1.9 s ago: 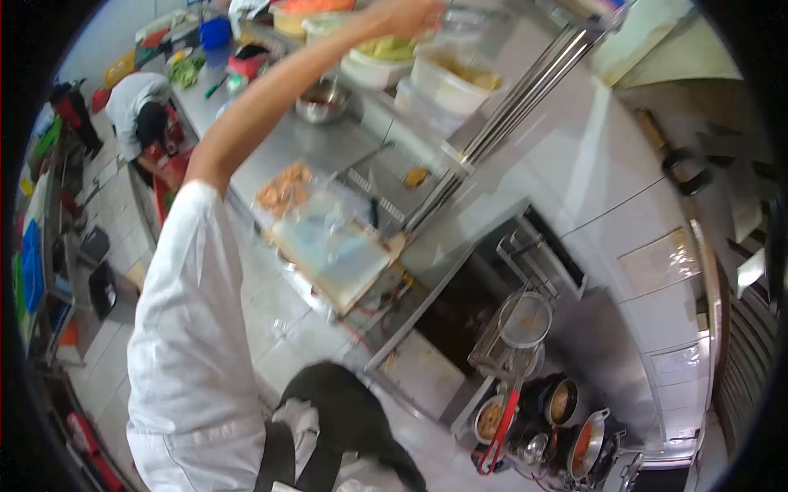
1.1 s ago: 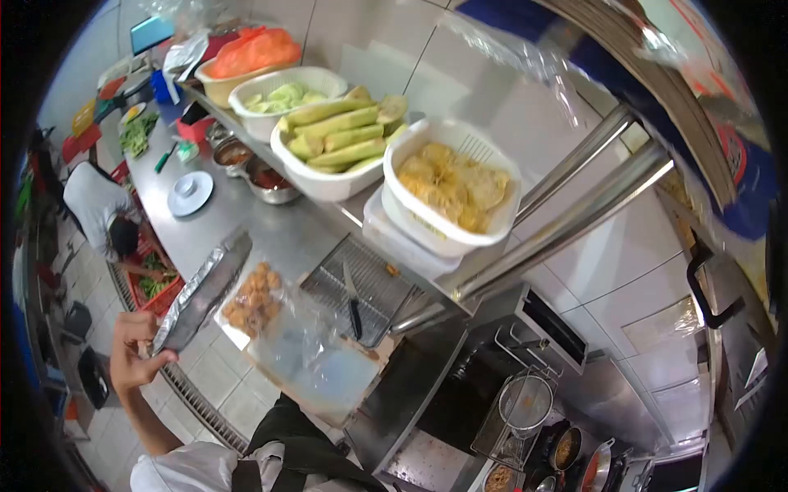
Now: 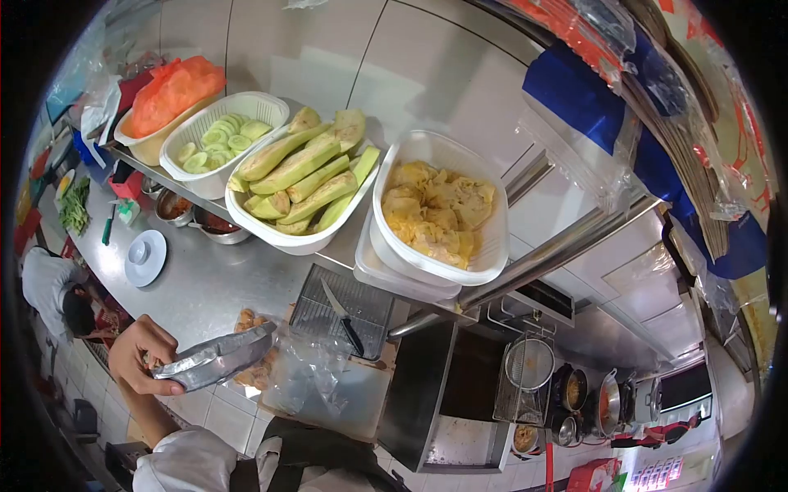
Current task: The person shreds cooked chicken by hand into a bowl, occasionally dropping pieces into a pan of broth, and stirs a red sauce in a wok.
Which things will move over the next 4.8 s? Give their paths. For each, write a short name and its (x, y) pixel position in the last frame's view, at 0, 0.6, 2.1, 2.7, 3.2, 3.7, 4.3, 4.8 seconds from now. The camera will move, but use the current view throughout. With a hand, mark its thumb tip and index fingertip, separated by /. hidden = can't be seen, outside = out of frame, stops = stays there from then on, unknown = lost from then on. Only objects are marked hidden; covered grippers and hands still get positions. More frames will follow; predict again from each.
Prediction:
shallow round metal tray: (217, 358) (217, 352) (412, 145) hidden hidden hidden hidden hidden
left hand: (179, 392)/(164, 377) (172, 391)/(155, 373) (366, 189)/(371, 157) (508, 339)/(529, 301) outside outside outside outside
right hand: (400, 437)/(398, 438) (396, 446)/(392, 444) outside outside outside outside outside outside

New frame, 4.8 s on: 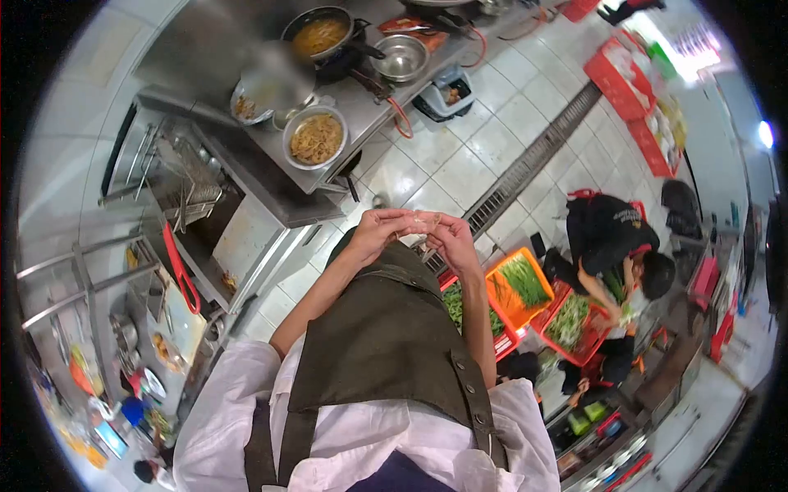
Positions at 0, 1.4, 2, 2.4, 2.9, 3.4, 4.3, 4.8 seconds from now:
piece of cooked chicken: (424, 223) (355, 4) (327, 16) (302, 18) (313, 17) (303, 21) (301, 24) (307, 18)
left hand: (407, 221)/(411, 212) (355, 8)/(354, 8) (322, 17)/(320, 14) (295, 26)/(294, 24) (310, 24)/(306, 28) (298, 18)/(297, 22) stops
right hand: (428, 224)/(420, 218) (356, 3)/(345, 0) (323, 11)/(318, 15) (309, 4)/(304, 8) (317, 7)/(314, 6) (301, 15)/(306, 18) (300, 20)/(295, 22) (304, 10)/(306, 14)

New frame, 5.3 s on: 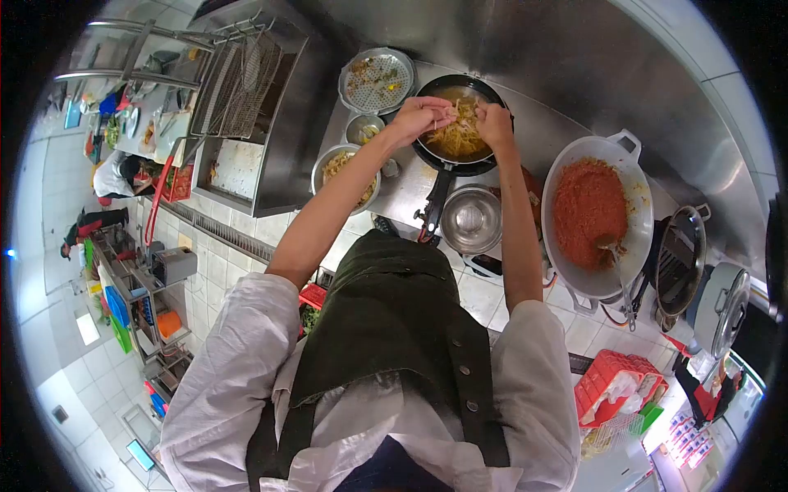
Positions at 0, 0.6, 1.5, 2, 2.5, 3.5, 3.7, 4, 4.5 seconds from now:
left hand: (445, 112)/(450, 106) (456, 118)/(461, 113) (473, 209)/(490, 194) (457, 201)/(463, 173) (467, 136)/(473, 124) (336, 178)/(338, 174) (329, 169)/(331, 169) (328, 174)/(331, 181) (329, 171)/(338, 175)
right hand: (477, 107)/(479, 105) (482, 111)/(478, 110) (507, 237)/(507, 230) (504, 283)/(509, 283) (483, 305)/(491, 304) (354, 225)/(361, 214) (332, 184)/(339, 173) (342, 187)/(343, 180) (343, 191)/(346, 177)

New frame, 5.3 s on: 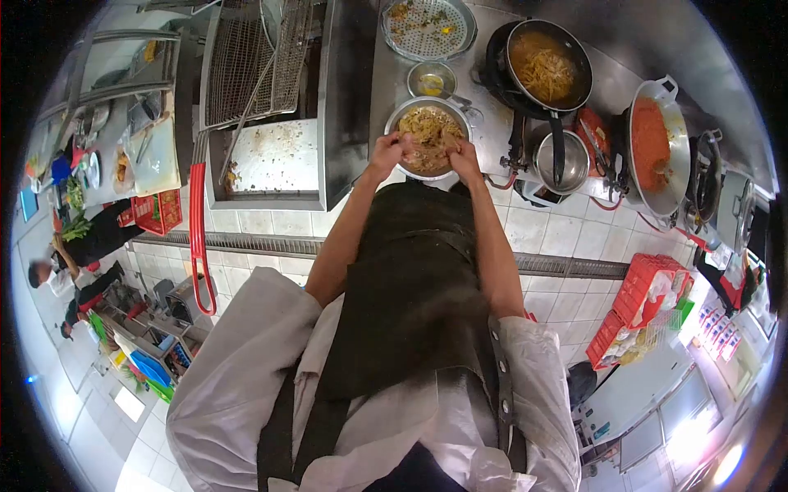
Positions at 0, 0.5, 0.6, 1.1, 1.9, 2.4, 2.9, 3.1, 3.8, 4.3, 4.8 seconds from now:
piece of cooked chicken: (416, 146) (432, 143) (430, 143) (431, 142) (439, 140) (431, 145) (431, 147) (439, 143) (434, 142) (424, 145) (431, 139)
left hand: (408, 136)/(411, 142) (433, 133)/(437, 140) (431, 131)/(434, 139) (411, 130)/(424, 133) (437, 136)/(435, 130) (431, 143)/(432, 150) (426, 144)/(429, 145) (439, 140)/(441, 140) (425, 140)/(430, 140) stops
right hand: (449, 149)/(445, 141) (435, 142)/(429, 147) (435, 139)/(428, 145) (449, 131)/(443, 133) (449, 137)/(443, 141) (441, 145)/(437, 141) (454, 139)/(449, 137) (448, 145)/(442, 141) (451, 134)/(446, 129) (436, 144)/(434, 131) (455, 136)/(448, 133)

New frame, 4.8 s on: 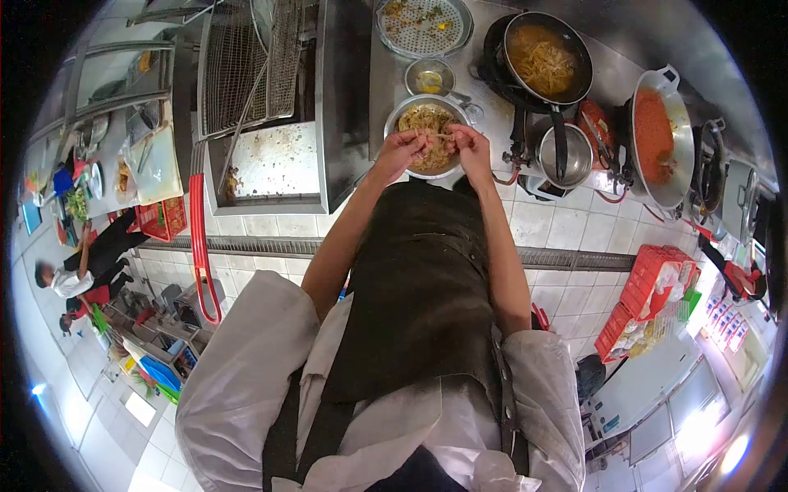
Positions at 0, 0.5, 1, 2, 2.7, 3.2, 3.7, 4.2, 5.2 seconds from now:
piece of cooked chicken: (431, 138) (420, 140) (433, 143) (432, 144) (446, 148) hidden hidden hidden hidden
left hand: (422, 137)/(429, 137) (420, 139)/(429, 136) (426, 148)/(431, 138) (430, 149)/(430, 137) (439, 145)/(433, 137) (440, 137)/(435, 129) (439, 131)/(431, 125) (435, 134)/(430, 135) (433, 137)/(433, 124)
right hand: (455, 134)/(448, 131) (468, 140)/(461, 131) (445, 136)/(440, 136) (438, 142)/(437, 136) (466, 141)/(461, 140) (567, 212)/(570, 207) (570, 226)/(575, 223) (452, 146)/(456, 134) (447, 129)/(439, 131)

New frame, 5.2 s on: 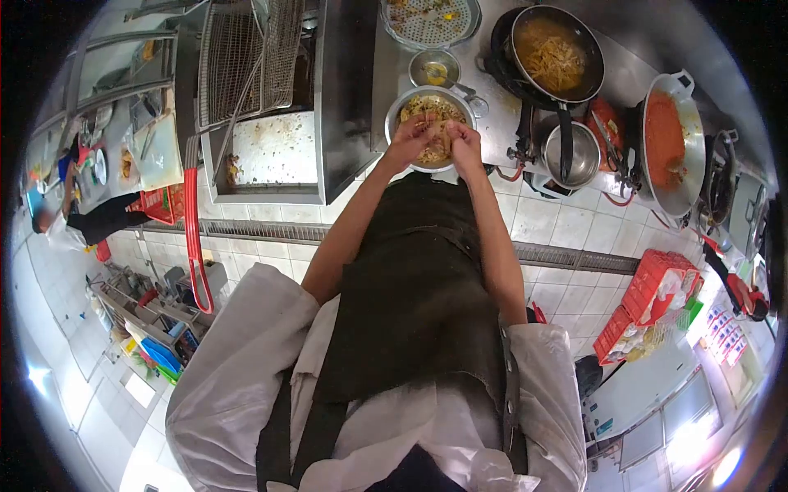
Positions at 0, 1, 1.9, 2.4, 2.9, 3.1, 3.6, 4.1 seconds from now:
piece of cooked chicken: (438, 130) (439, 132) (431, 138) (435, 136) (416, 125) hidden hidden hidden
left hand: (433, 131)/(433, 117) (434, 137)/(437, 128) (425, 126)/(431, 128) (431, 122)/(438, 128) (417, 116)/(423, 119) (426, 120)/(429, 125) (435, 132)/(436, 136) (448, 142)/(450, 140)
right hand: (448, 122)/(440, 125) (448, 129)/(443, 129) (436, 144)/(438, 127) (441, 142)/(442, 133) (476, 136)/(470, 133) (502, 170)/(497, 164) (577, 214)/(581, 208) (576, 223)/(577, 216)

